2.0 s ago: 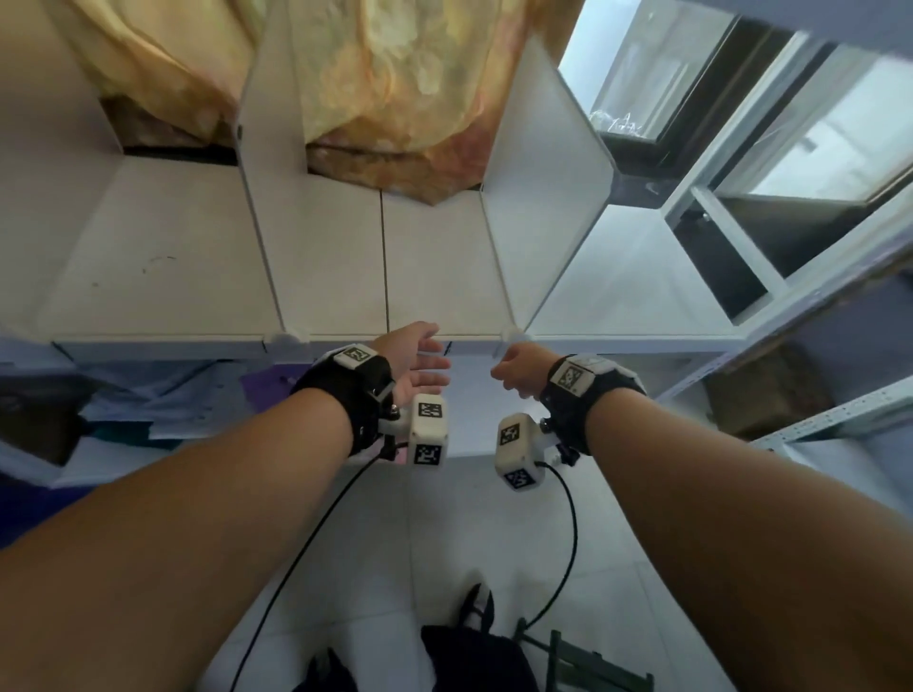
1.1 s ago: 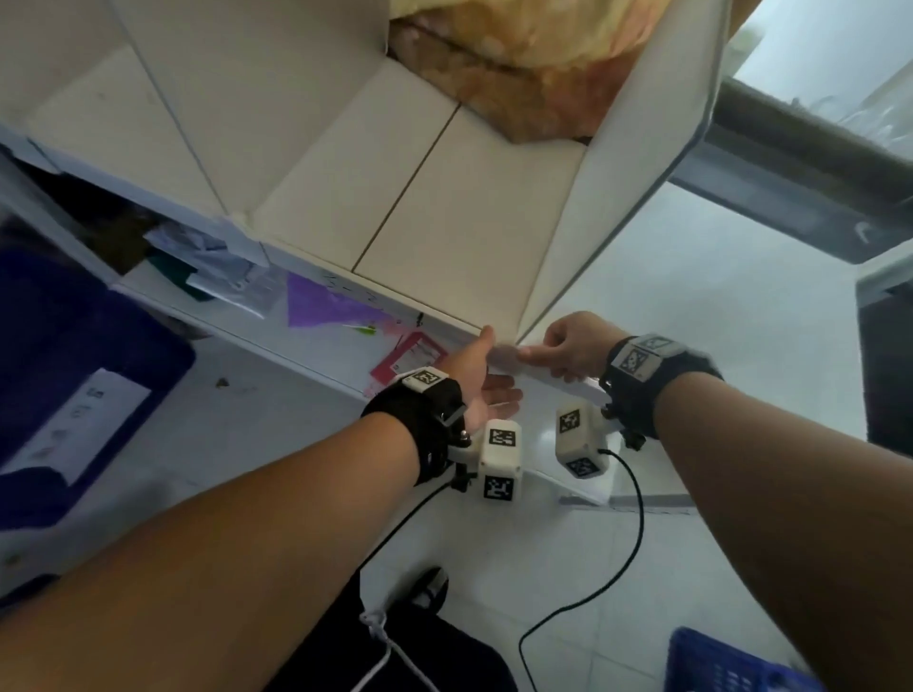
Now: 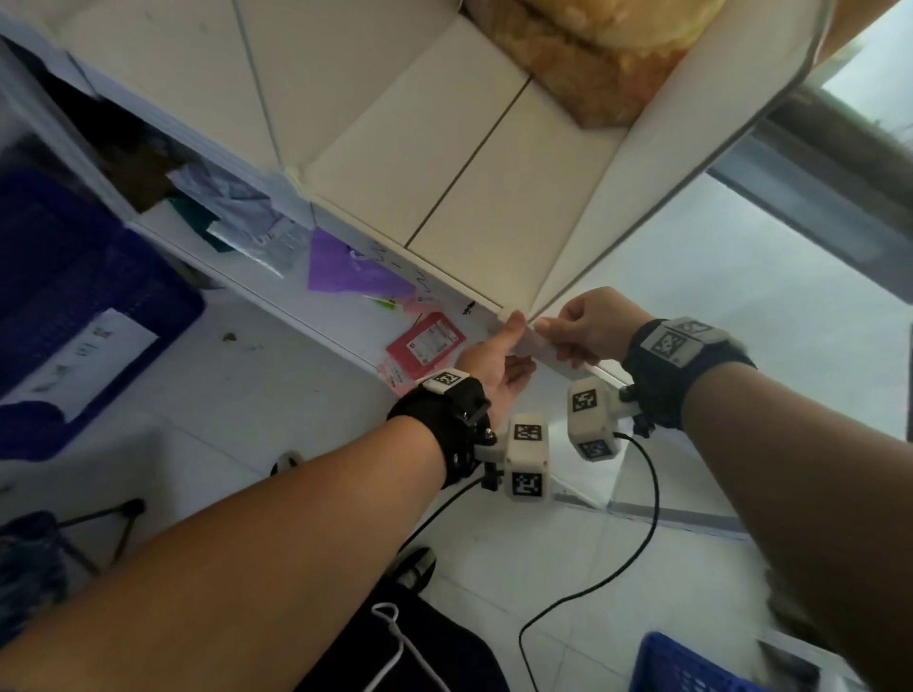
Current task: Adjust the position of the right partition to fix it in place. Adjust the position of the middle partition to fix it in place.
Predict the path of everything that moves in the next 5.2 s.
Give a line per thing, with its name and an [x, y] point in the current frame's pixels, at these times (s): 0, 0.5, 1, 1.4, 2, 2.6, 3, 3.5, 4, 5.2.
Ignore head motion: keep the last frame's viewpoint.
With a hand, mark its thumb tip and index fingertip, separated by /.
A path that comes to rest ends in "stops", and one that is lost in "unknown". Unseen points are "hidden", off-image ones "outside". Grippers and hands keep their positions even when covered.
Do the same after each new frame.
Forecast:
white partition panel: [678, 136] [657, 130] [647, 121] [648, 113] [651, 113] [657, 116] [656, 131] [654, 85] stops
left hand: [528, 318]/[529, 341] [513, 309]/[512, 332] [503, 301]/[505, 325] [501, 300]/[501, 326] [500, 298]/[502, 326] [503, 288]/[496, 340] [493, 306]/[484, 336] [342, 221]/[327, 254] outside [40, 14]/outside
right hand: [529, 322]/[553, 345] [514, 314]/[538, 339] [507, 309]/[538, 343] [504, 309]/[535, 345] [502, 309]/[536, 345] [501, 312]/[536, 344] [507, 326]/[516, 348] [369, 295]/[394, 306] outside/[128, 269] outside/[15, 50]

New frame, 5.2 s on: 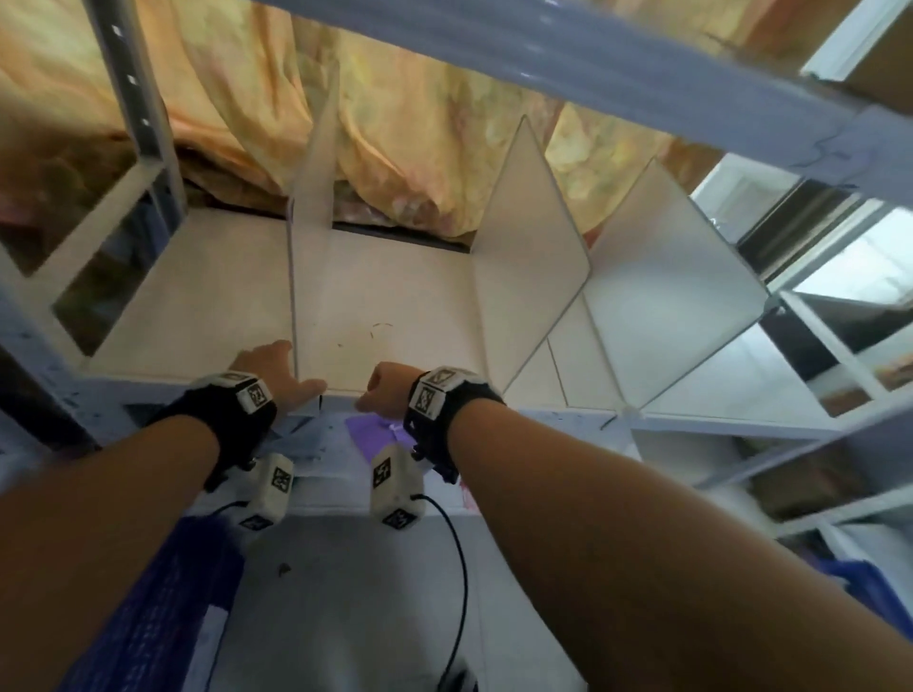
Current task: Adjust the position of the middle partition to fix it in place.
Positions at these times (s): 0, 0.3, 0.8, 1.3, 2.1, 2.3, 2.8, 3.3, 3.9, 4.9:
white partition panel: [311, 228] [310, 227] [309, 244] [317, 266] [316, 275] [317, 279] [307, 257] [308, 214] [315, 234] [310, 255]
left hand: [325, 382]/[281, 353] [326, 379]/[294, 369] [308, 394]/[279, 367] [292, 406]/[278, 346] [287, 408]/[280, 349] [285, 408]/[277, 351] [281, 404]/[268, 343] [307, 390]/[289, 374] [303, 402]/[295, 366] [282, 390]/[274, 360]
right hand: [350, 406]/[374, 413] [355, 406]/[373, 413] [333, 393]/[350, 383] [296, 384]/[325, 374] [295, 386]/[328, 377] [294, 385]/[328, 376] [320, 390]/[337, 379] [276, 349]/[303, 366] [280, 366]/[300, 365] unknown

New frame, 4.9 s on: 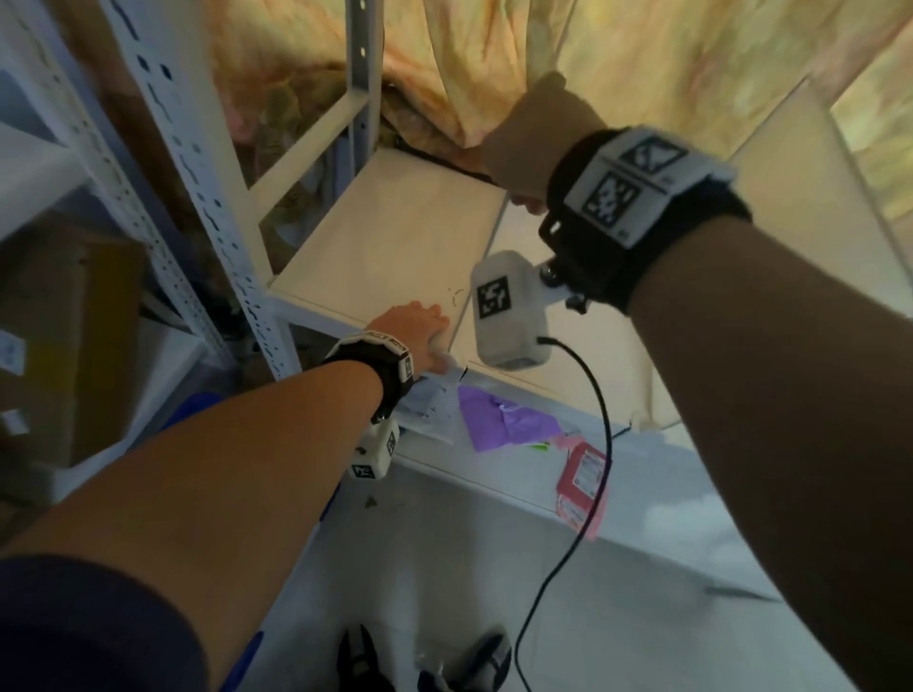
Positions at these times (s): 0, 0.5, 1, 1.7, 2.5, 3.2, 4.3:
white partition panel: [799, 185] [799, 185] [799, 185] [744, 270] [756, 275] [777, 281] [777, 281]
white partition panel: [499, 214] [506, 218] [474, 189] stops
left hand: [438, 354]/[434, 320] [434, 342]/[428, 322] [440, 376]/[419, 364] [641, 450]/[636, 392] [646, 442]/[641, 387] [674, 459]/[645, 448] [832, 497]/[831, 487]

